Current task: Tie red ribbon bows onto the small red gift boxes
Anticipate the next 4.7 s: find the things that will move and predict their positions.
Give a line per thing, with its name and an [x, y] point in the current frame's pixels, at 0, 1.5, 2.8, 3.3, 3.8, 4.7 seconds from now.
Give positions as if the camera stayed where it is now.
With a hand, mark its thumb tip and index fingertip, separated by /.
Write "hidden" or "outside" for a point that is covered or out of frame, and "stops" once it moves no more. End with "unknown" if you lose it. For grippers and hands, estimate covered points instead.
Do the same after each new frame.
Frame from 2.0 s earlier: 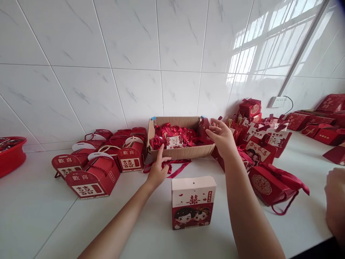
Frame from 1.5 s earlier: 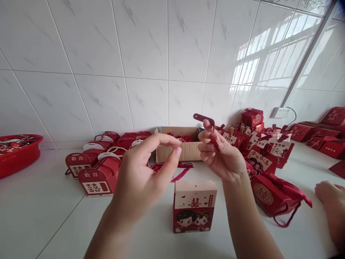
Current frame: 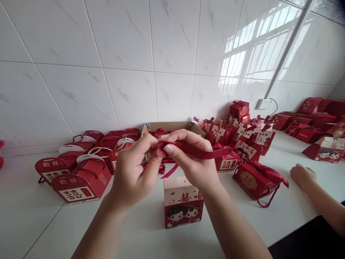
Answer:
red and white cartoon couple gift box: [183, 204] [166, 151] [167, 155] [168, 155] [172, 157] [181, 190]
red ribbon strap: [191, 150] [197, 142] [185, 152] [191, 157] [197, 159] [163, 156]
left hand: [164, 149]/[162, 158] [157, 138]/[130, 123] [154, 147]/[152, 146] [154, 153]/[151, 153] [159, 161]/[157, 157] [146, 146]/[158, 142]
right hand: [166, 148]/[168, 143] [175, 138]/[176, 136] [169, 150]/[166, 152] [171, 152]/[169, 152] [171, 153]/[187, 140] [159, 182]/[163, 169]

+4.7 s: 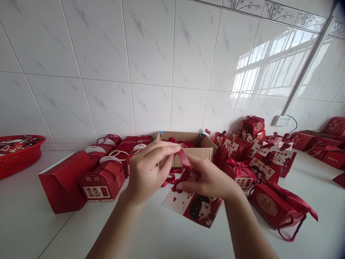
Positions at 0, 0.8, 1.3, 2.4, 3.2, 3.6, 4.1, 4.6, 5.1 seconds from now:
red and white cartoon couple gift box: [195, 201] [187, 193] [191, 175] [195, 161] [195, 161] [193, 160] [195, 160] [196, 165] [183, 178]
red ribbon strap: [185, 164] [166, 159] [181, 167] [192, 178] [194, 196] [193, 194] [193, 195] [191, 192] [191, 148]
left hand: [172, 154]/[183, 152] [150, 145]/[154, 136] [184, 169]/[185, 167] [185, 179]/[191, 172] [181, 171]/[192, 185] [180, 173]/[190, 184] [182, 174]/[192, 185] [180, 173]/[189, 182] [183, 157]/[177, 141]
right hand: [179, 189]/[182, 177] [178, 189]/[186, 175] [184, 178]/[199, 176] [198, 169]/[209, 174] [197, 176]/[192, 173] [196, 176]/[191, 177] [196, 177]/[197, 178] [195, 175]/[197, 178] [184, 160]/[186, 155]

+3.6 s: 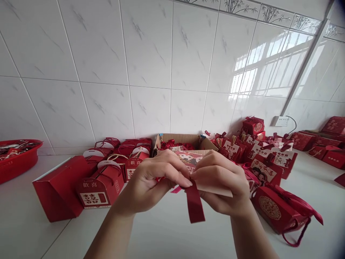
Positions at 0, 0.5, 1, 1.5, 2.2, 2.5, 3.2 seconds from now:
red and white cartoon couple gift box: [194, 165] [196, 166] [198, 171] [184, 184] [175, 184] [175, 182] [210, 186]
red ribbon strap: [195, 203] [195, 204] [193, 200] [191, 152] [190, 156] [190, 158] [219, 159]
left hand: [181, 179]/[191, 192] [183, 180]/[194, 193] [181, 180]/[191, 190] [183, 162]/[177, 145] [181, 163]/[170, 141] [181, 163]/[173, 142] [188, 167]/[170, 133]
right hand: [197, 183]/[192, 184] [197, 184]/[198, 186] [196, 182]/[199, 185] [184, 165]/[187, 159] [183, 167]/[183, 164] [183, 165]/[184, 164] [216, 156]/[218, 156]

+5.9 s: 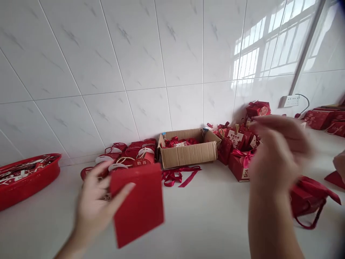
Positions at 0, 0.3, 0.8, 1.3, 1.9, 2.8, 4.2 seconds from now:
plain red gift box: hidden [188, 203] [195, 203] [195, 203] [195, 203] [195, 203] [182, 165]
white illustrated folded card: [181, 145] [181, 145] [181, 145] [182, 153] [180, 151] [209, 124] [179, 131]

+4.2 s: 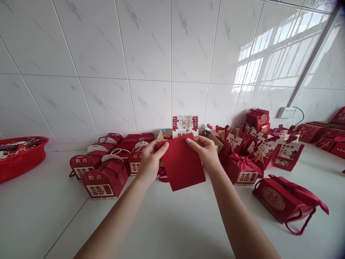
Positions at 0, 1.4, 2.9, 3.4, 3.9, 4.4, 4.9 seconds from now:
open cardboard box of ribbons: [189, 141] [189, 141] [189, 141] [189, 141] [189, 149] [192, 148] [192, 148]
plain red gift box: [182, 163] [172, 170] [179, 177] [152, 153] [123, 172] [157, 198] [155, 198]
white illustrated folded card: [185, 126] [172, 156] [180, 167] [144, 143] [128, 155] [167, 179] [165, 177]
left hand: [168, 144]/[168, 142] [163, 141]/[157, 141] [175, 160]/[171, 157] [139, 136]/[135, 139] [129, 141]/[120, 135] [171, 168]/[176, 164] [170, 168]/[173, 166]
right hand: [188, 140]/[188, 143] [177, 144]/[181, 143] [182, 161]/[187, 158] [213, 144]/[206, 143] [196, 154]/[194, 151] [200, 158]/[199, 161] [184, 157]/[179, 154]

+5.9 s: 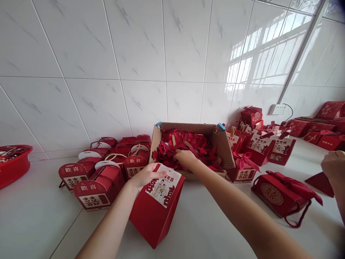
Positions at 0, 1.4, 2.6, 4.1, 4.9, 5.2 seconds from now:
plain red gift box: [157, 205] [178, 179] [190, 186] [201, 200] stops
white illustrated folded card: [163, 185] [177, 170] [190, 177] [201, 197] stops
left hand: [169, 173]/[173, 170] [176, 165]/[169, 162] [189, 172]/[183, 172] [207, 182]/[207, 181] [201, 181]/[201, 185] [200, 178]/[199, 187]
right hand: [179, 159]/[175, 161] [198, 173]/[196, 171] [201, 181]/[210, 181] [207, 186]/[198, 185] [205, 190]/[195, 188] [205, 189]/[196, 186]

